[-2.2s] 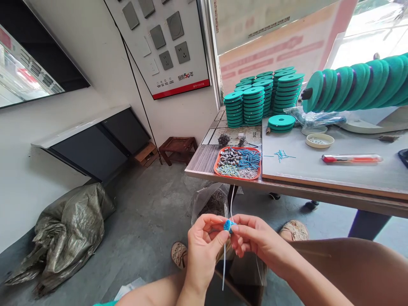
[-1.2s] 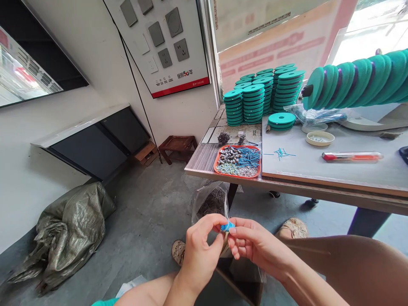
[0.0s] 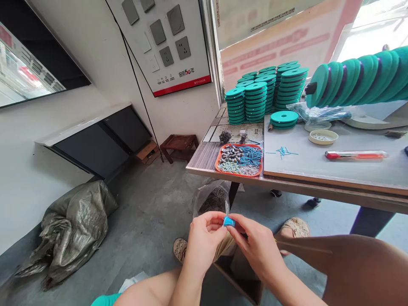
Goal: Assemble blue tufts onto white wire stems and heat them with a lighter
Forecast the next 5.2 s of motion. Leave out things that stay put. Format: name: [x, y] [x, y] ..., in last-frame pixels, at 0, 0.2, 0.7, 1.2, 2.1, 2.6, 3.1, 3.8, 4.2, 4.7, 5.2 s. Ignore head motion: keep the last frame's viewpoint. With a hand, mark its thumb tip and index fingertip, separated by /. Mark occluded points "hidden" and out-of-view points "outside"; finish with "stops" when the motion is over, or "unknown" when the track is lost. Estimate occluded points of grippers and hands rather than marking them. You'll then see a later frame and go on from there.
blue tuft with white stem: [229, 222] [230, 221] [227, 224] [227, 225] [228, 232] [227, 231] [227, 230] [227, 230] [227, 229] [228, 231] [227, 235]
thin white stem: [232, 207] [230, 208] [225, 210] [226, 221] [229, 247] [232, 235] [234, 224] [235, 219] [229, 216] [239, 227] [241, 226]
left hand: [232, 229]/[231, 219] [227, 221]/[231, 218] [229, 226]/[227, 218] [229, 234]/[228, 215] [227, 238]/[235, 229] [229, 236]/[229, 227] [230, 235]/[231, 229] [229, 234]/[231, 229] [230, 233]/[230, 228] [231, 236]/[232, 230] [231, 238]/[232, 236]
right hand: [229, 226]/[225, 220] [229, 226]/[225, 221] [226, 229]/[220, 224] [227, 226]/[220, 223] [227, 232]/[229, 232] [228, 231]/[230, 229] [228, 229]/[227, 231] [228, 227]/[227, 229] [226, 231]/[227, 230] [228, 234]/[229, 231] [231, 230]/[232, 232]

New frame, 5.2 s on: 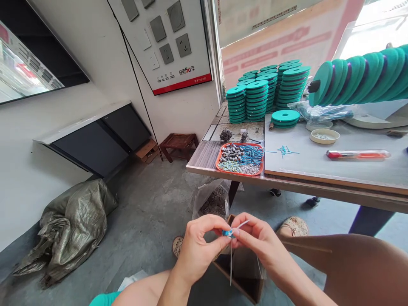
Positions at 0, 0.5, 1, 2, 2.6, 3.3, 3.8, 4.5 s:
blue tuft with white stem: [228, 234] [233, 238] [237, 243] [235, 244] [285, 156] [289, 157] stops
thin white stem: [242, 225] [241, 213] [238, 209] [228, 216] [226, 212] [246, 232] [251, 220] [222, 238]
left hand: [231, 237]/[233, 235] [236, 237]/[232, 234] [238, 235]/[232, 238] [235, 243]/[229, 237] [231, 236]/[226, 226] [243, 242]/[245, 246] [242, 243]/[245, 252] [234, 254]/[233, 266]
right hand: [231, 229]/[232, 231] [229, 223]/[232, 230] [233, 225]/[233, 224] [234, 241]/[232, 243] [283, 158]/[283, 156] [242, 239]/[241, 245] [240, 240]/[239, 252] [237, 252]/[239, 263]

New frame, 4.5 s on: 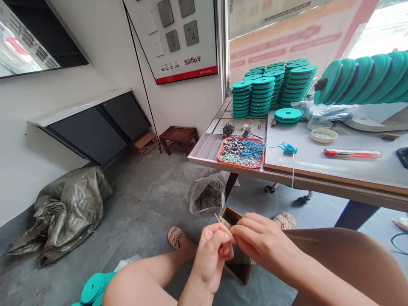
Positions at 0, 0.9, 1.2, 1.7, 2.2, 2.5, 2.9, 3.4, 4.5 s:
blue tuft with white stem: [289, 150] [289, 150] [289, 150] [289, 150] [289, 150] [289, 150] [289, 150] [289, 150] [252, 201]
thin white stem: [221, 222] [223, 220] [247, 211] [245, 208] [244, 214] [216, 222] [207, 233] [221, 226] [226, 185]
left hand: [231, 235]/[229, 245] [233, 226]/[235, 236] [235, 226]/[240, 229] [235, 227]/[242, 234] [229, 230]/[231, 239] [225, 232]/[227, 239] [226, 235]/[226, 241] [233, 224]/[234, 230] [247, 197]/[243, 197]
right hand: [234, 233]/[235, 244] [238, 229]/[232, 231] [234, 223]/[234, 234] [232, 221]/[236, 236] [227, 227]/[227, 240] [233, 230]/[226, 233] [230, 230]/[232, 243] [235, 223]/[235, 228] [252, 204]/[250, 202]

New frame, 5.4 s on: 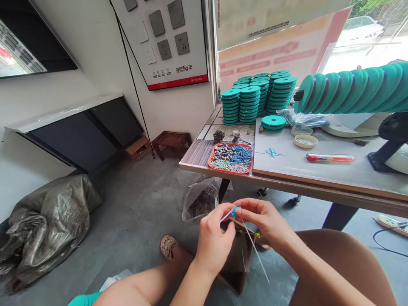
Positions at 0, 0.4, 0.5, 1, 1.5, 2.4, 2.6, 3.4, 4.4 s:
blue tuft with white stem: [236, 212] [233, 217] [233, 216] [233, 219] [234, 223] [232, 222] [234, 225] [233, 221] [229, 231]
thin white stem: [226, 216] [227, 228] [226, 227] hidden hidden [244, 210] [242, 220] [246, 208] [244, 220]
left hand: [231, 222]/[238, 212] [234, 220]/[231, 223] [233, 220]/[231, 223] [233, 223]/[230, 224] [238, 228]/[230, 228] [232, 231]/[232, 232] [231, 233]/[229, 234] [231, 234]/[230, 235] [225, 240]/[222, 245]
right hand: [233, 211]/[232, 210] [231, 222]/[230, 215] [231, 221]/[230, 214] [232, 223]/[228, 220] [230, 229]/[231, 225] [230, 226]/[231, 227] [233, 237]/[231, 230] [233, 228]/[232, 229] [228, 239]/[228, 242]

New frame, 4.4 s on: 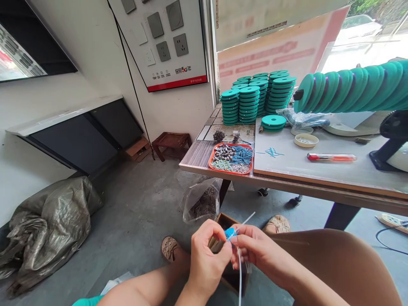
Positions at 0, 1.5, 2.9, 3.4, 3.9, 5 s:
blue tuft with white stem: [230, 233] [231, 233] [234, 231] [233, 230] [233, 240] [247, 259]
thin white stem: [246, 221] [248, 220] [243, 213] [244, 213] [238, 215] [243, 244]
left hand: [227, 241]/[224, 247] [227, 241]/[227, 249] [234, 234]/[230, 243] [238, 241]/[236, 245] [236, 247]/[239, 238] [249, 265]/[247, 262]
right hand: [230, 241]/[230, 244] [229, 236]/[231, 245] [233, 235]/[233, 239] [231, 235]/[234, 238] [235, 242]/[234, 245] [236, 235]/[239, 236]

